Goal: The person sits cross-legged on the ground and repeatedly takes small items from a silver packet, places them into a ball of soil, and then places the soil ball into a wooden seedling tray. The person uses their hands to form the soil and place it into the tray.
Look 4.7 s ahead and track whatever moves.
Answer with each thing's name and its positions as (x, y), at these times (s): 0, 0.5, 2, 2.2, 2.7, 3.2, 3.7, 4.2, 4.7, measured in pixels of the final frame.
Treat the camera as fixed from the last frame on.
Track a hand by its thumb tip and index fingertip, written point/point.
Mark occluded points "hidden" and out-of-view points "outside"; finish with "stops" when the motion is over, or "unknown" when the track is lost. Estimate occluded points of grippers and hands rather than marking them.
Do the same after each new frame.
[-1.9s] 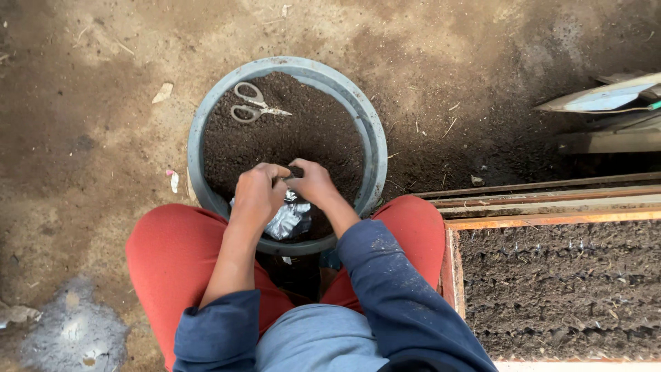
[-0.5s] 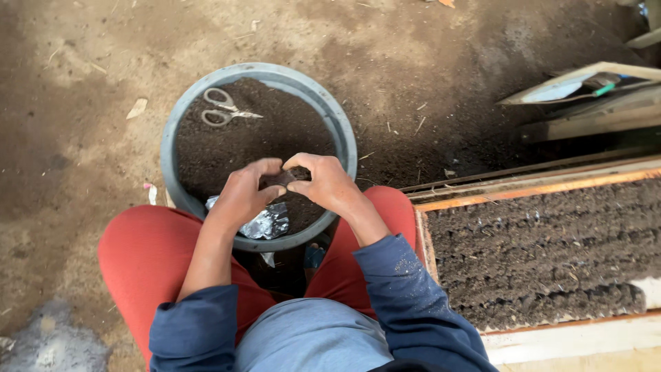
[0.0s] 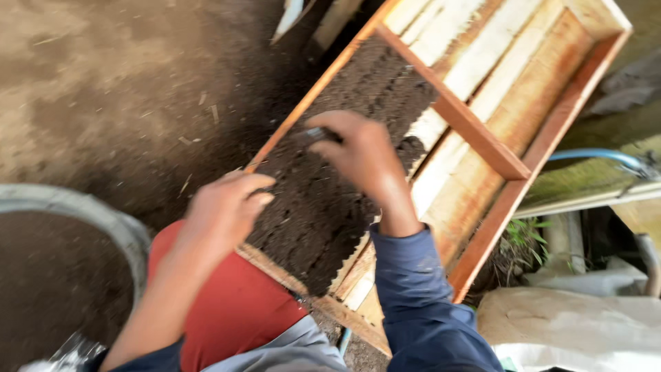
small plastic seedling bag: (315, 135) (403, 141) hidden hidden hidden hidden hidden hidden hidden
small plastic seedling bag: hidden hidden (79, 344) (76, 344) (42, 340) (52, 324) (48, 322) (33, 325) (42, 310)
left hand: (264, 202)/(269, 186) (399, 192)/(403, 168) (81, 340)/(80, 340) (74, 341)/(77, 338) (52, 335)/(55, 349) (51, 324)/(62, 309) (51, 323)/(65, 310) (39, 330)/(47, 302) (75, 310)/(79, 300)
right hand: (310, 153)/(304, 128) (408, 128)/(407, 128) (56, 350)/(54, 337) (65, 337)/(61, 334) (53, 350)/(52, 342) (54, 292)/(57, 278) (1, 277)/outside (36, 344)/outside (44, 331)/outside

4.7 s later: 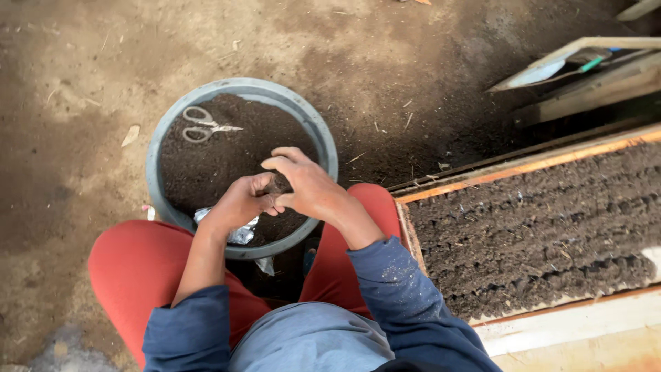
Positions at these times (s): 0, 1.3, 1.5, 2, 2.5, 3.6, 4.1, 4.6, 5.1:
scissors: (207, 126) (207, 126) (207, 126) (207, 126) (207, 126) (210, 159) (202, 135) stops
small plastic seedling bag: (277, 185) (640, 257) hidden hidden hidden hidden hidden hidden hidden
strip of shiny plastic tubing: (242, 230) (242, 230) (242, 230) (241, 220) (241, 190) (276, 226) (266, 227) hidden hidden
left hand: (283, 197)/(286, 193) (583, 298)/(611, 291) (484, 227)/(493, 221) (239, 211)/(230, 211) (240, 180)/(242, 188) (278, 211)/(267, 213) (270, 210)/(265, 209) (256, 181)/(258, 178) (249, 179)/(254, 182)
right hand: (279, 199)/(268, 170) (644, 236)/(645, 249) (565, 197)/(574, 185) (270, 216)/(267, 199) (246, 179)/(256, 193) (202, 172)/(222, 152) (214, 132)/(215, 127) (256, 147)/(265, 152) (261, 183)/(263, 180)

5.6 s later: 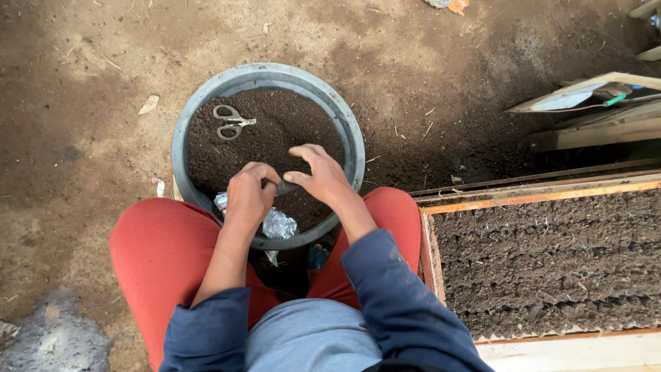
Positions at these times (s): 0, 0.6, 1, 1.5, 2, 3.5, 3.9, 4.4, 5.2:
small plastic seedling bag: (283, 186) (296, 186) (292, 182) (296, 179) (294, 179) (356, 181) outside (645, 279) hidden
left hand: (271, 184)/(279, 182) (296, 187)/(297, 176) (295, 183)/(290, 169) (298, 193)/(301, 164) (307, 188)/(305, 174) (322, 191)/(318, 158) (525, 274)/(543, 270) (579, 327)/(606, 318) (258, 214)/(251, 198)
right hand: (282, 181)/(288, 163) (312, 133)/(302, 139) (298, 151)/(289, 154) (311, 181)/(303, 173) (312, 185)/(307, 164) (358, 189)/(359, 177) outside (649, 268)/(642, 285) (388, 160)/(396, 160)

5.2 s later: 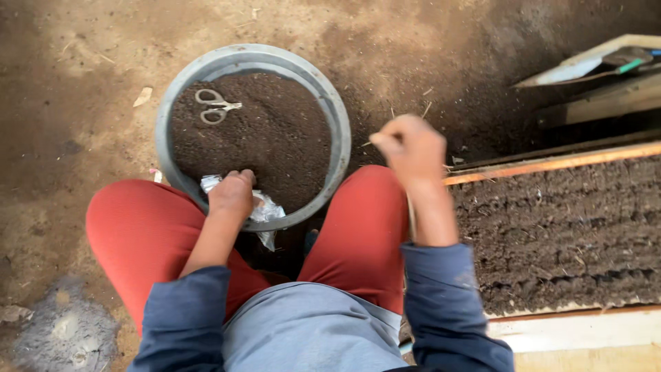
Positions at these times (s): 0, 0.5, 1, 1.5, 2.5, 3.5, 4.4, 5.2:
small plastic seedling bag: hidden (260, 171) (271, 179) (252, 175) (277, 163) (292, 158) outside outside
left hand: (257, 199)/(250, 184) (246, 167)/(250, 169) (263, 159)/(262, 166) (242, 171)/(248, 171) (282, 168)/(283, 159) (286, 174)/(291, 165) (586, 318)/(609, 311) (538, 297)/(562, 286)
right hand: (378, 137)/(385, 137) (274, 166)/(284, 160) (272, 166)/(275, 164) (251, 160)/(252, 156) (287, 118)/(278, 126) (292, 166)/(289, 151) outside outside

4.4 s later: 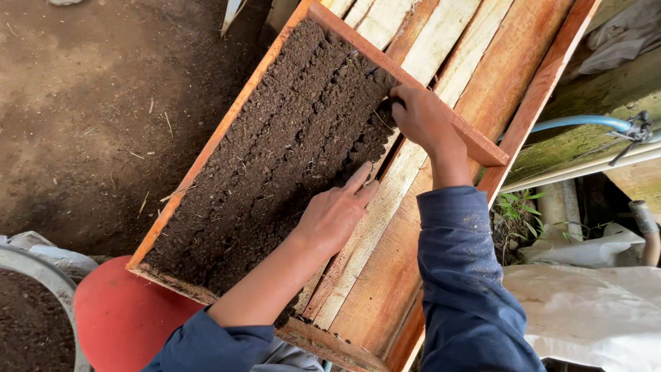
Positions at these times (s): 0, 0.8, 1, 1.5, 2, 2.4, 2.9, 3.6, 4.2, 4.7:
left hand: (363, 211)/(374, 187) (317, 237)/(328, 208) (268, 247)/(281, 222) outside outside outside outside outside outside outside
right hand: (391, 109)/(386, 99) (395, 118)/(400, 112) (391, 117)/(392, 111) (397, 109)/(397, 112) (370, 138)/(348, 118) outside outside outside outside (50, 331)/(40, 305)

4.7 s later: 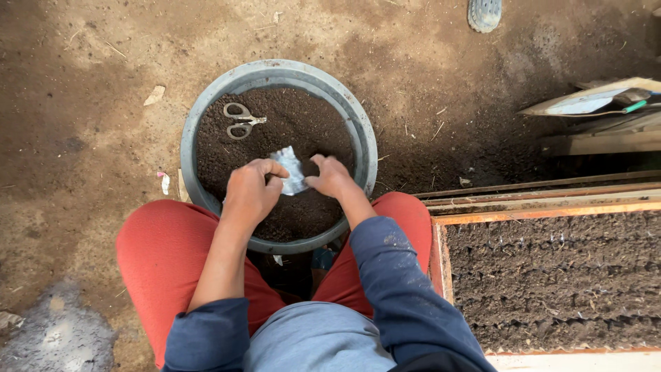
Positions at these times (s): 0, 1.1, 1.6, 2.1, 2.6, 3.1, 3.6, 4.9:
small plastic seedling bag: (277, 182) (305, 176) (313, 181) outside outside outside outside hidden
left hand: (273, 178)/(287, 177) (305, 181)/(310, 166) (307, 193)/(306, 176) (481, 239)/(494, 230) (594, 353)/(601, 349) (628, 358)/(646, 361) (591, 346)/(635, 352) (270, 160)/(265, 154)
right hand: (308, 178)/(312, 159) (313, 180)/(299, 144) (310, 188)/(305, 170) outside outside outside outside (272, 157)/(275, 149)

